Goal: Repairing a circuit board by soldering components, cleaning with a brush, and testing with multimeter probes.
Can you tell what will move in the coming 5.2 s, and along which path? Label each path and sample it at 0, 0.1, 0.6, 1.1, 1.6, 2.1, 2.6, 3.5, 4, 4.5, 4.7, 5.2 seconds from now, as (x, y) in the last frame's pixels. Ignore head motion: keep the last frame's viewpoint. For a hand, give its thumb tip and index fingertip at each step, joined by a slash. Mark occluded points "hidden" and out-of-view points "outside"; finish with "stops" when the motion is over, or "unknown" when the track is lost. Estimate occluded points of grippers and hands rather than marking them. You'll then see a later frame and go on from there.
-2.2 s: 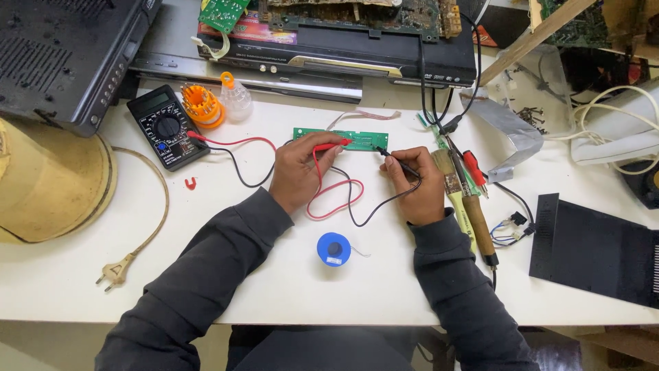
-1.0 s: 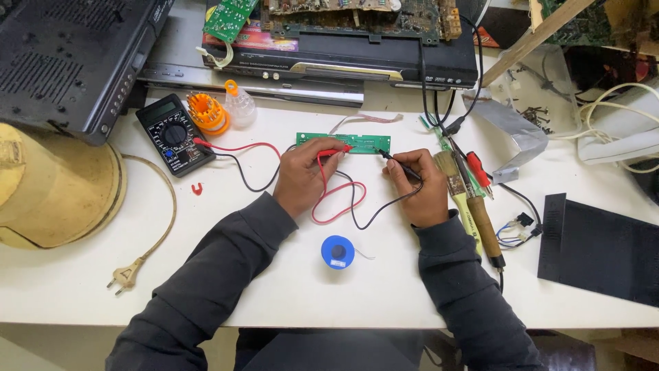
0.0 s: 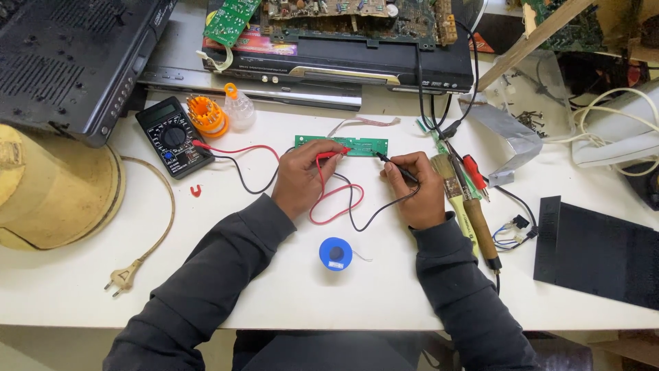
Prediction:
left hand: (338, 157)/(343, 146) (338, 157)/(343, 146) (339, 158)/(345, 147) (339, 158)/(346, 147) (341, 158)/(347, 148) (341, 159)/(348, 148) (342, 159)/(349, 148) (347, 158)/(355, 146) stops

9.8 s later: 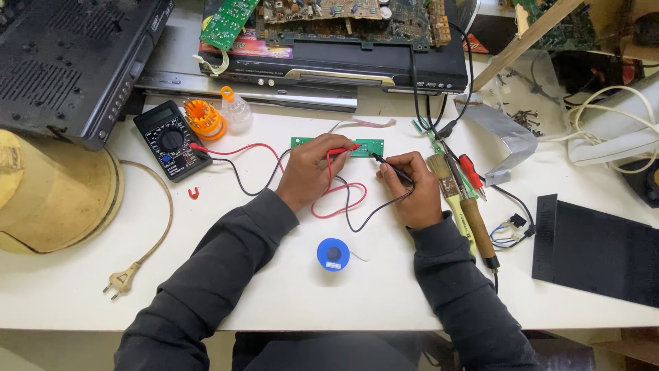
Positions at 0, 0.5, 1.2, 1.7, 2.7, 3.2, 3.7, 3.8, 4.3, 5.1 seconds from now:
red multimeter probe: (335, 151) (335, 152) (337, 152) (338, 150) (340, 151) (339, 151) (337, 152) (340, 153) (342, 157) (348, 160)
black multimeter probe: (394, 169) (394, 168) (394, 168) (393, 168) (393, 168) (394, 169) (407, 162) (405, 162) stops
left hand: (348, 155)/(355, 143) (349, 154)/(355, 143) (349, 154)/(356, 145) (349, 153)/(357, 143) (351, 154)/(359, 144) (352, 154)/(359, 143) (352, 155)/(357, 143) (354, 158)/(360, 145) (357, 160)/(365, 147) (360, 164)/(369, 150)
right hand: (383, 165)/(388, 161) (382, 166)/(388, 160) (382, 166)/(388, 161) (382, 166)/(388, 161) (382, 165)/(388, 161) (382, 165)/(388, 161) (400, 160)/(404, 154) (399, 161)/(399, 155) (395, 161)/(395, 154) (395, 162)/(394, 157)

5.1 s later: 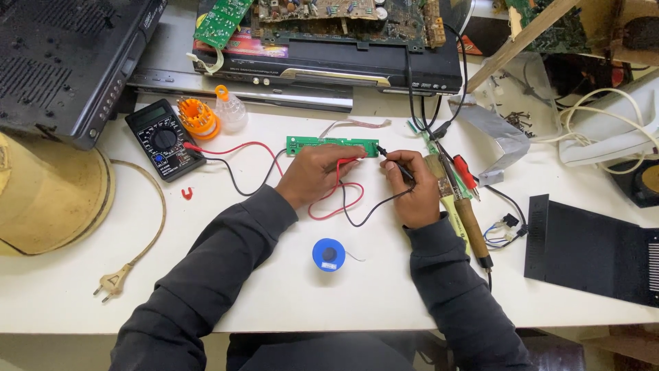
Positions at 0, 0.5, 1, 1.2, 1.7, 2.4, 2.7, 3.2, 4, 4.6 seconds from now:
red multimeter probe: (344, 161) (344, 161) (344, 161) (343, 160) (341, 152) (342, 152) (343, 152) (344, 153) (345, 154) (327, 144)
left hand: (356, 164)/(365, 150) (355, 166)/(365, 151) (354, 165)/(365, 150) (353, 164)/(365, 149) (353, 152)/(364, 140) (355, 154)/(365, 143) (356, 153)/(365, 141) (356, 154)/(366, 142) (357, 156)/(368, 143) (342, 145)/(348, 135)

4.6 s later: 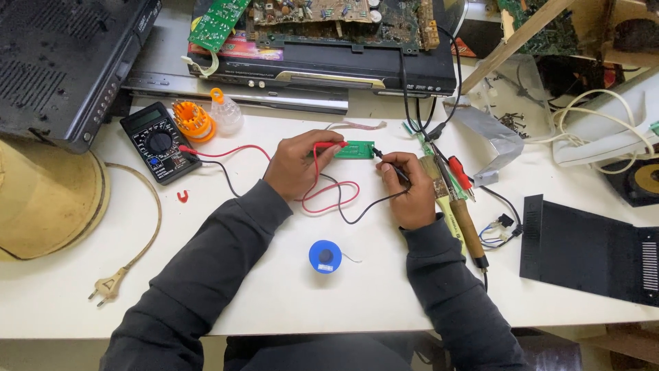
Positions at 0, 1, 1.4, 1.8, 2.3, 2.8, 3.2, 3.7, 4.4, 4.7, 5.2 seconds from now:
red multimeter probe: (322, 145) (324, 159) stops
left hand: (338, 146)/(344, 137) (336, 159)/(344, 148) (338, 159)/(345, 148) stops

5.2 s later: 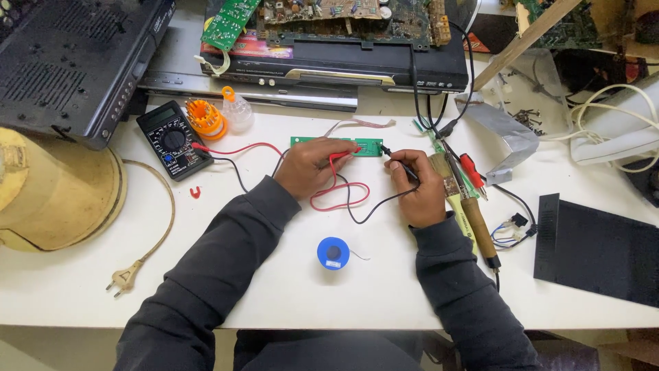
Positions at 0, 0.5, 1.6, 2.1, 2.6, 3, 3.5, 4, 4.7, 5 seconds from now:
red multimeter probe: (337, 156) (339, 158) (327, 149) (320, 144) stops
black multimeter probe: (402, 164) (401, 163) (402, 164) (403, 163) (386, 166) (382, 165) stops
left hand: (351, 158)/(358, 145) (353, 161)/(362, 147) (344, 148)/(349, 140) (337, 142)/(337, 142) stops
right hand: (395, 160)/(394, 157) (397, 160)/(395, 156) (396, 160)/(394, 157) (397, 162)/(396, 156) (384, 169)/(376, 157) (382, 169)/(373, 159) stops

